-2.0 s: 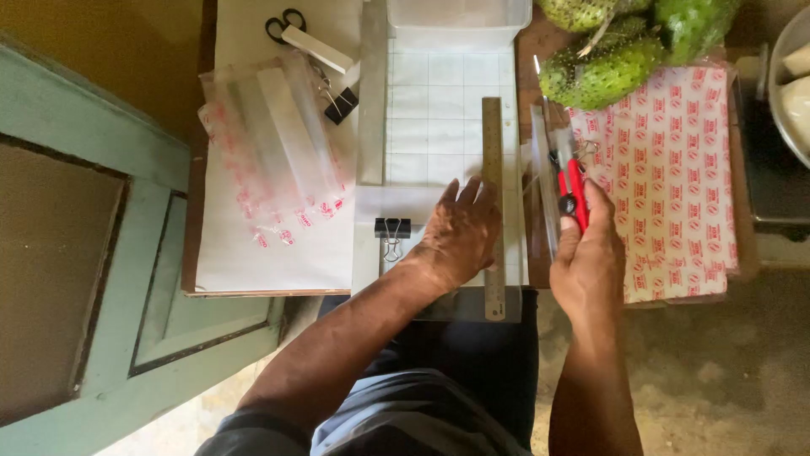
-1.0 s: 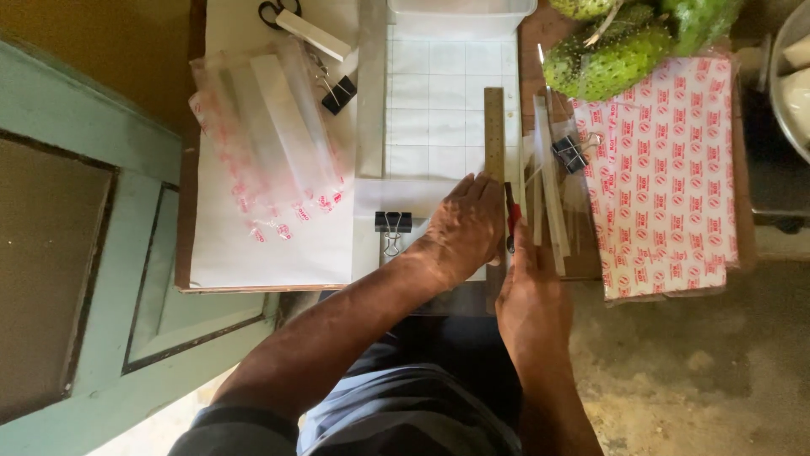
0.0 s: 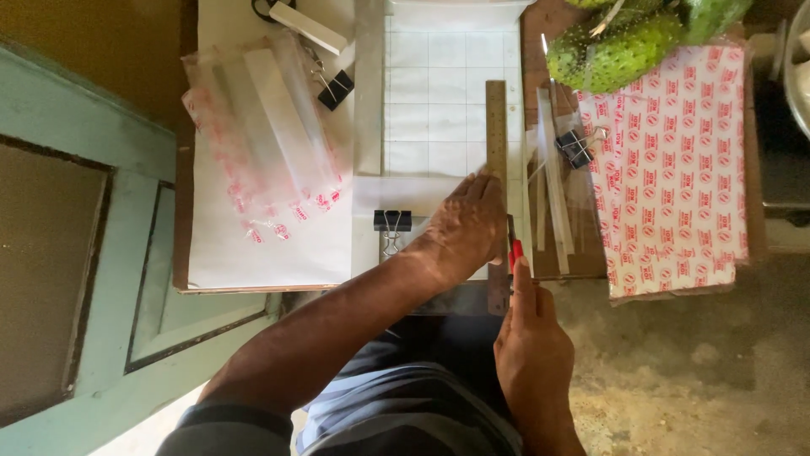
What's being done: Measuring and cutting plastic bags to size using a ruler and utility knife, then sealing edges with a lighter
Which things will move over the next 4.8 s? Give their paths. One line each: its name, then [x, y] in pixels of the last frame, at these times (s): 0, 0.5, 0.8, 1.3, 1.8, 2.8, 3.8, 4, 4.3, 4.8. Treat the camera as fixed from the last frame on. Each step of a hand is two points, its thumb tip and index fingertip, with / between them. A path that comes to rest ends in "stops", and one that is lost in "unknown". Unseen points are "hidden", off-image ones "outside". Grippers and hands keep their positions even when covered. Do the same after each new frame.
red utility knife: [516, 252] [538, 235] [521, 207] [515, 245] [532, 232] [547, 245] [562, 219] [573, 188] [549, 170] [567, 151]
left hand: [494, 252]/[495, 199] [500, 263]/[503, 181] [511, 254]/[502, 191] [500, 250]/[499, 183] [500, 269]/[504, 180] [500, 264]/[501, 180] [494, 254]/[495, 196] [497, 260]/[498, 199] [499, 262]/[500, 199] [479, 316]/[472, 283]
right hand: [514, 305]/[523, 262] [537, 290]/[549, 244] [524, 252]/[529, 209] [513, 296]/[521, 254] [534, 286]/[543, 238] [544, 293]/[558, 251] [559, 262]/[532, 226] [571, 231]/[550, 196] [566, 206]/[546, 181] [567, 200]/[550, 150]

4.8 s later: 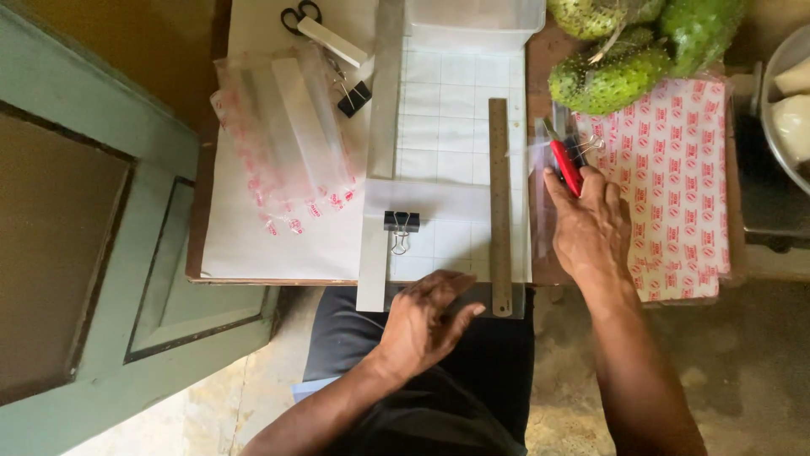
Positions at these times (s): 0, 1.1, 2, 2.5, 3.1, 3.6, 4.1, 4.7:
steel ruler: [500, 208] [509, 182] [499, 200] [467, 215] stops
left hand: [481, 308]/[475, 278] [406, 223]/[406, 216] [420, 232]/[409, 224] [444, 224]/[444, 211] [434, 220]/[449, 205] [431, 228]/[429, 194] [418, 241]/[403, 182] [439, 251]/[422, 189]
right hand: [563, 211]/[549, 163] [527, 233]/[538, 201] [498, 266]/[516, 220] [459, 269]/[472, 231] [495, 245]/[500, 203] stops

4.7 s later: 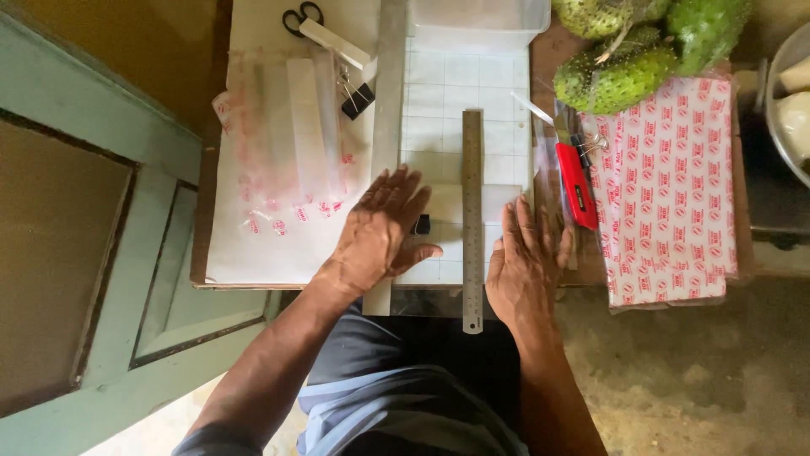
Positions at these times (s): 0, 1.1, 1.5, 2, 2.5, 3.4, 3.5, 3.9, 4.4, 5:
left hand: [445, 254]/[427, 191] [432, 221]/[435, 230] [431, 233]/[440, 224] [436, 235]/[439, 219] [441, 240]/[438, 215] [453, 231]/[445, 224] [458, 222]/[447, 225] [458, 221]/[455, 212] [460, 219]/[457, 216] [455, 212]/[456, 218]
right hand: [499, 244]/[507, 207] [499, 252]/[506, 216] [496, 253]/[502, 216] [497, 252]/[502, 216] [497, 253]/[505, 215] [498, 252]/[503, 216] [498, 253]/[502, 216] [498, 252]/[501, 215] [483, 253]/[502, 215] [475, 253]/[504, 215]

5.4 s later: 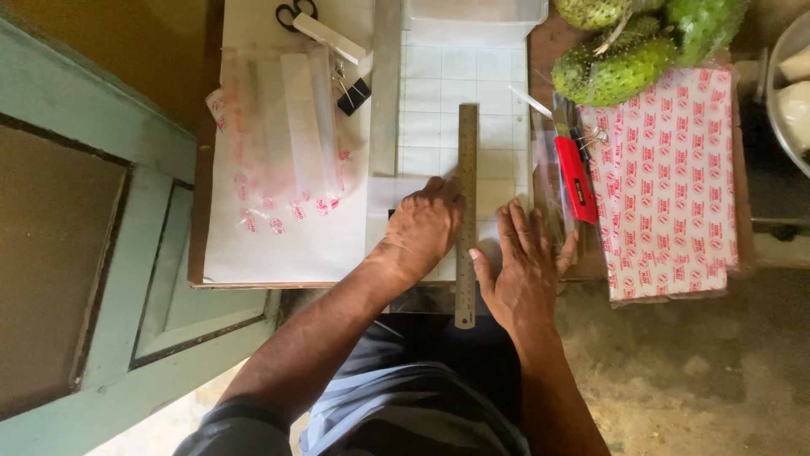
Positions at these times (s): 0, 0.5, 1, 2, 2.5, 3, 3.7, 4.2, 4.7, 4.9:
left hand: [450, 207]/[452, 220] [451, 210]/[454, 217] [453, 210]/[455, 216] [451, 208]/[455, 216] [453, 213]/[449, 222] [450, 207]/[453, 212] [461, 205]/[460, 208] [473, 194]/[461, 210] [474, 195]/[464, 209] [472, 194]/[466, 200]
right hand: [473, 249]/[502, 209] [474, 249]/[502, 210] [473, 251]/[502, 211] [473, 249]/[503, 209] [474, 248]/[503, 209] [475, 248]/[503, 209] [522, 229]/[517, 199] [515, 198]/[511, 188] [510, 204]/[508, 192] [509, 205]/[505, 193]

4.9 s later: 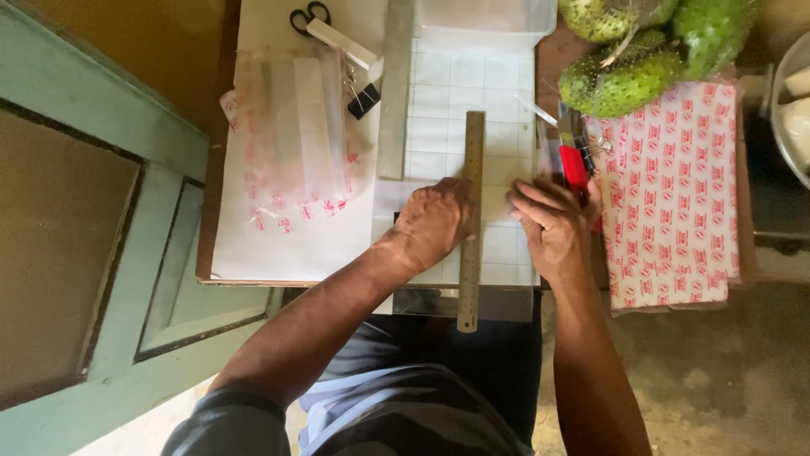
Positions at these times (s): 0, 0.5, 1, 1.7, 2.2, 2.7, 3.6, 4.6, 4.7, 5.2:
left hand: [477, 200]/[471, 205] [475, 204]/[465, 215] [479, 201]/[466, 216] [476, 212]/[460, 222] [476, 213]/[462, 222] [472, 214]/[459, 224] [475, 205]/[461, 215] [469, 211]/[463, 215] [471, 209]/[465, 217] [468, 228]/[461, 220]
right hand: [513, 211]/[509, 199] [514, 213]/[510, 202] [512, 215]/[509, 201] [513, 214]/[509, 201] [514, 213]/[509, 200] [514, 214]/[512, 199] [506, 248]/[510, 222] [558, 233]/[571, 208] [562, 222]/[581, 194] [573, 203]/[597, 171]

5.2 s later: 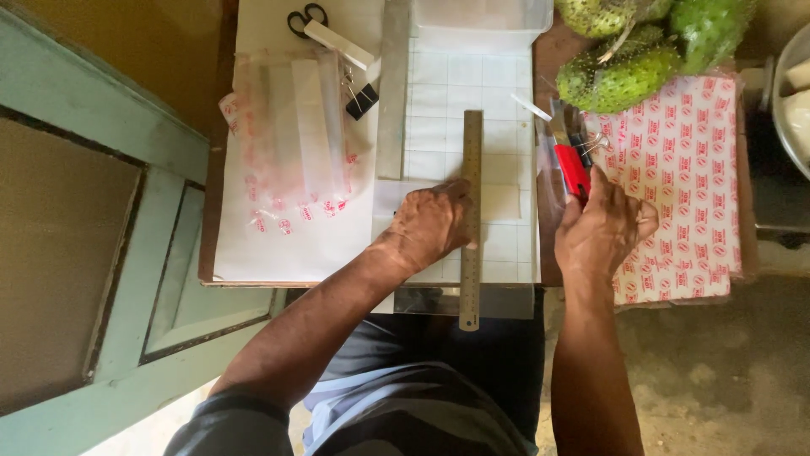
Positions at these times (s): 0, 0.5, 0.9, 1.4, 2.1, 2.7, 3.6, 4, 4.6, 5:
red utility knife: [573, 172] [593, 185] [508, 215] [488, 211] [486, 229] [486, 251] [484, 203] [483, 216] [484, 254] [491, 207]
left hand: [467, 227]/[460, 219] [474, 231]/[464, 217] [477, 246]/[464, 210] [471, 241]/[465, 213] [471, 248]/[462, 213] [473, 249]/[461, 209] [470, 243]/[464, 207] [472, 246]/[467, 206] [475, 242]/[464, 203] [477, 244]/[465, 211]
right hand: [572, 200]/[595, 168] [597, 218]/[613, 184] [515, 257]/[515, 210] [497, 257]/[497, 209] [492, 276]/[494, 231] [485, 307]/[492, 252] [491, 254]/[494, 204] [488, 270]/[492, 219] [487, 314]/[493, 260] [494, 261]/[502, 206]

